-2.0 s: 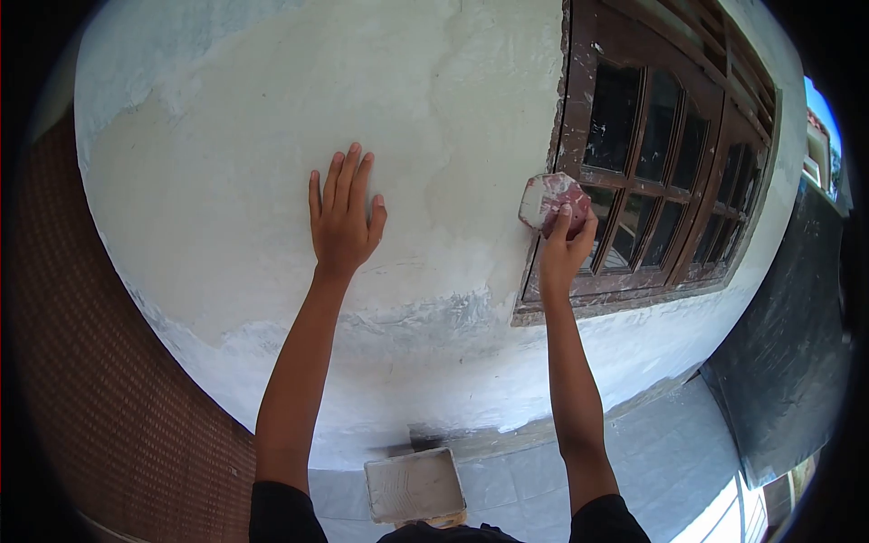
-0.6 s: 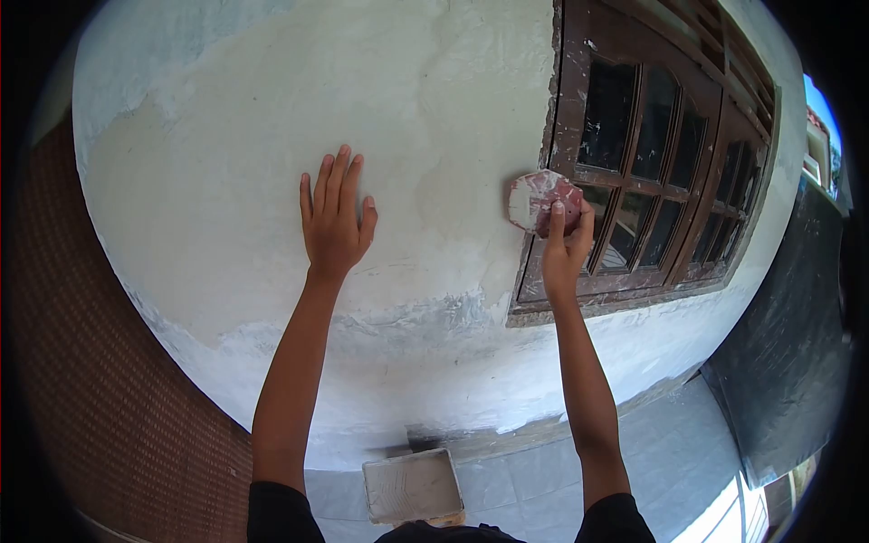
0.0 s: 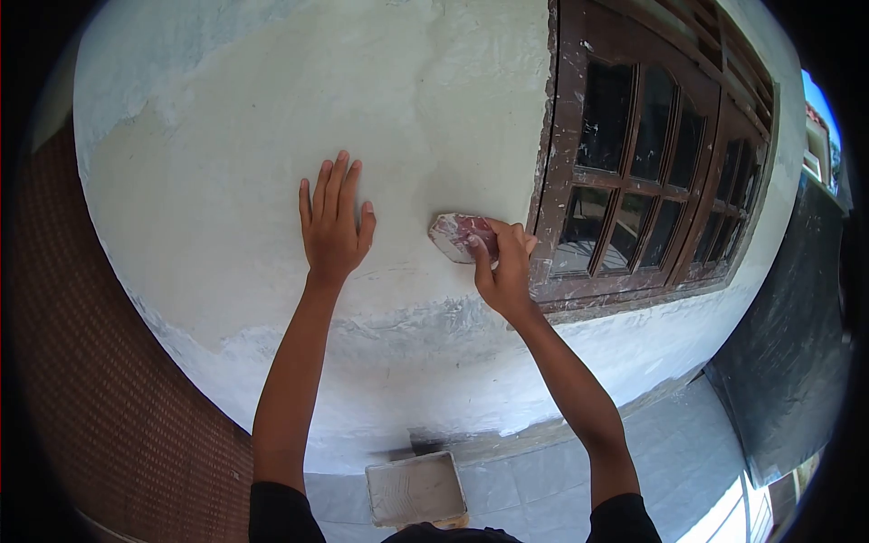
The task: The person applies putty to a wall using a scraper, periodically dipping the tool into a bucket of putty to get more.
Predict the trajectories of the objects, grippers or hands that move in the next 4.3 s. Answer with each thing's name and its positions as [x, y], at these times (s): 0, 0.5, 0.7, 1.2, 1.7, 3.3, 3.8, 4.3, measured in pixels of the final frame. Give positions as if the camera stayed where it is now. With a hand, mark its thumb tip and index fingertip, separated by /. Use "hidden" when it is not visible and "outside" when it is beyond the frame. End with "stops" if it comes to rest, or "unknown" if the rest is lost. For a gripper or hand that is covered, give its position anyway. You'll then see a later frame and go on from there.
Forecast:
red putty scraper: [463, 238] [542, 184] [469, 222] [532, 210] [491, 202] [539, 197] [499, 220] [505, 212]
right hand: [491, 230]/[502, 212] [538, 192]/[552, 180] [498, 216]/[512, 199] [522, 221]/[533, 207] [516, 204]/[527, 189] [543, 201]/[553, 193] [516, 220]/[526, 208] [536, 211]/[548, 199]

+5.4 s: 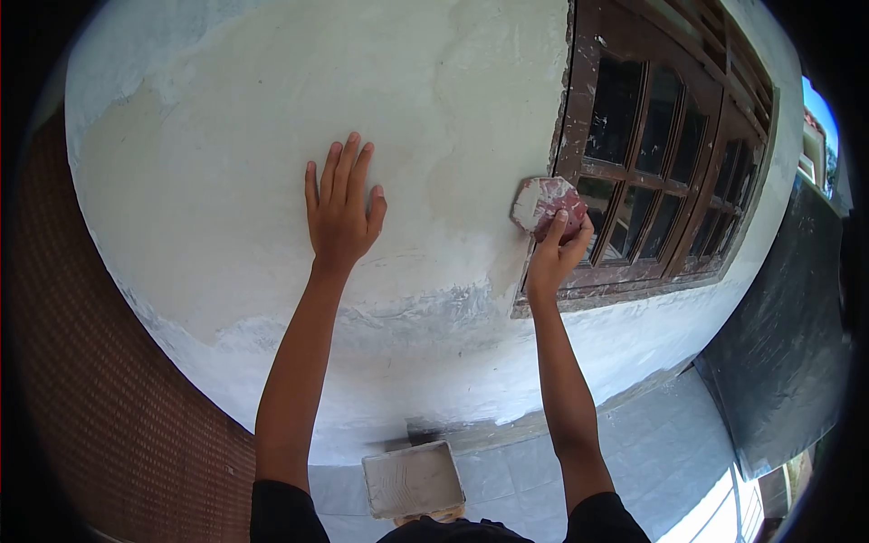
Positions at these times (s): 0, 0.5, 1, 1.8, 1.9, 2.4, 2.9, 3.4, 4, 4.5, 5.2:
red putty scraper: [549, 208] [579, 199] [488, 222] [507, 198] [545, 196] [479, 228] [550, 202] [562, 191] [573, 198] [581, 185] [578, 204]
right hand: [549, 212]/[557, 204] [589, 202]/[598, 198] [504, 224]/[519, 209] [519, 204]/[536, 191] [555, 201]/[566, 194] [500, 229]/[512, 212] [547, 208]/[556, 200] [569, 197]/[579, 191] [584, 203]/[591, 195] [594, 188]/[600, 179] [578, 209]/[585, 200]

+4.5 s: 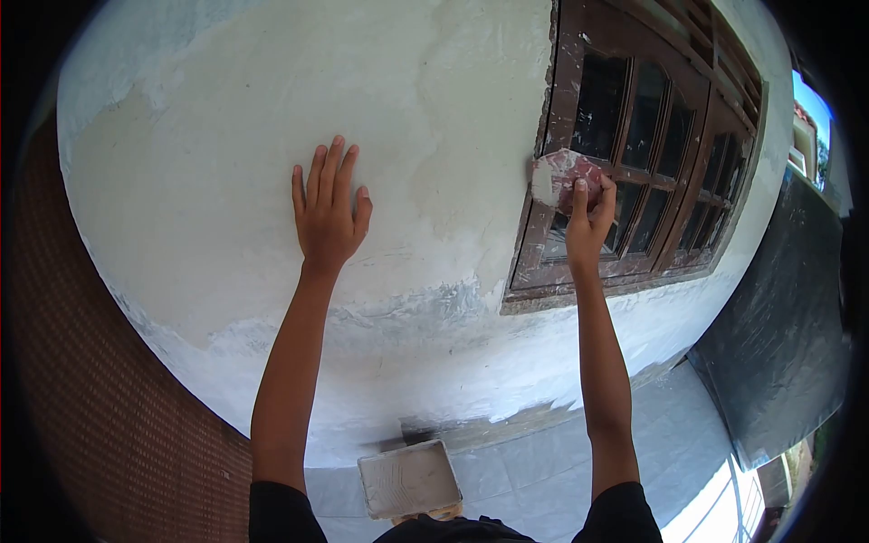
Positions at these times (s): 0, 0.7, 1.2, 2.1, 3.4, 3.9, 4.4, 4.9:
red putty scraper: [566, 181] [564, 199] [558, 213] [471, 381] [384, 480] [387, 511] [392, 509] [400, 505]
right hand: [580, 183]/[586, 174] [564, 204]/[571, 195] [568, 218]/[573, 211] [483, 374]/[481, 370] [391, 483]/[385, 479] [396, 512]/[384, 509] [400, 505]/[394, 503] [407, 499]/[402, 498]

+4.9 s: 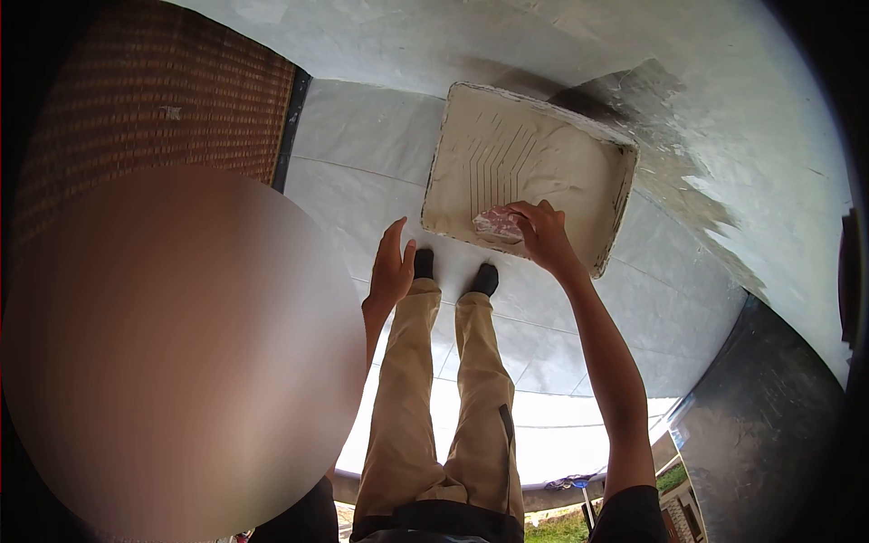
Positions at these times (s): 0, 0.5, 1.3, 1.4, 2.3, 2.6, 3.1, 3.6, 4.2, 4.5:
right hand: [518, 221]/[508, 211] [509, 214]/[496, 203] [507, 204]/[500, 196] [513, 204]/[506, 199] unknown

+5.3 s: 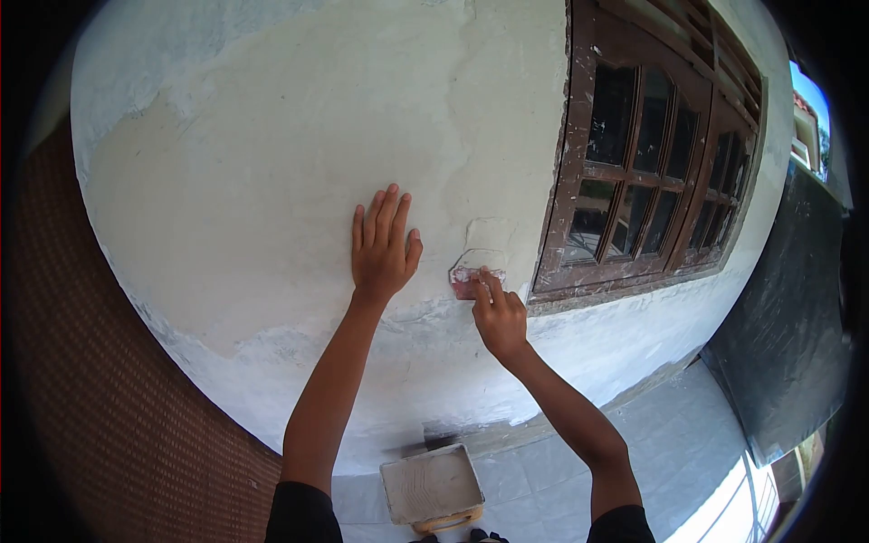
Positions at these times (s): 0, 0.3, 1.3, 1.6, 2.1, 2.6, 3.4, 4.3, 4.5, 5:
red putty scraper: [474, 274] [471, 293] [470, 350] [475, 336] [495, 237] [543, 225] [496, 252] [557, 237] [488, 243] [549, 220]
right hand: [485, 300]/[479, 283] [479, 317]/[474, 300] [479, 365]/[472, 351] [489, 345]/[483, 332] [505, 244]/[515, 224] [551, 232]/[560, 221] [511, 257]/[521, 239] [562, 242]/[572, 231] [506, 247]/[517, 227] [557, 225]/[566, 215]

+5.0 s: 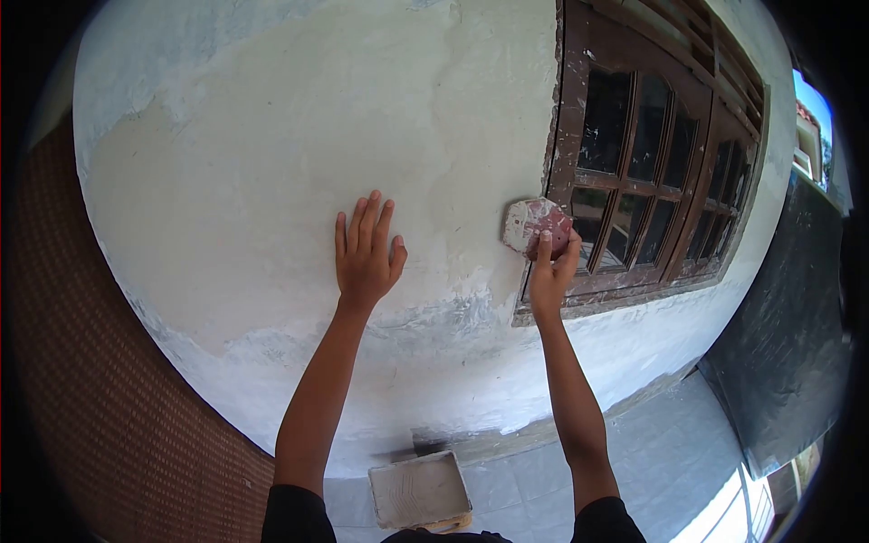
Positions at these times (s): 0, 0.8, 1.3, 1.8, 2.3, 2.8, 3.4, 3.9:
red putty scraper: [536, 228] [496, 220] [491, 233] [510, 246] [575, 218] [525, 254] [552, 250] [556, 243]
right hand: [545, 234]/[555, 223] [507, 225]/[521, 208] [505, 239]/[518, 219] [532, 246]/[542, 230] [580, 224]/[591, 213] [534, 257]/[543, 244] [551, 255]/[559, 244] [562, 249]/[572, 238]

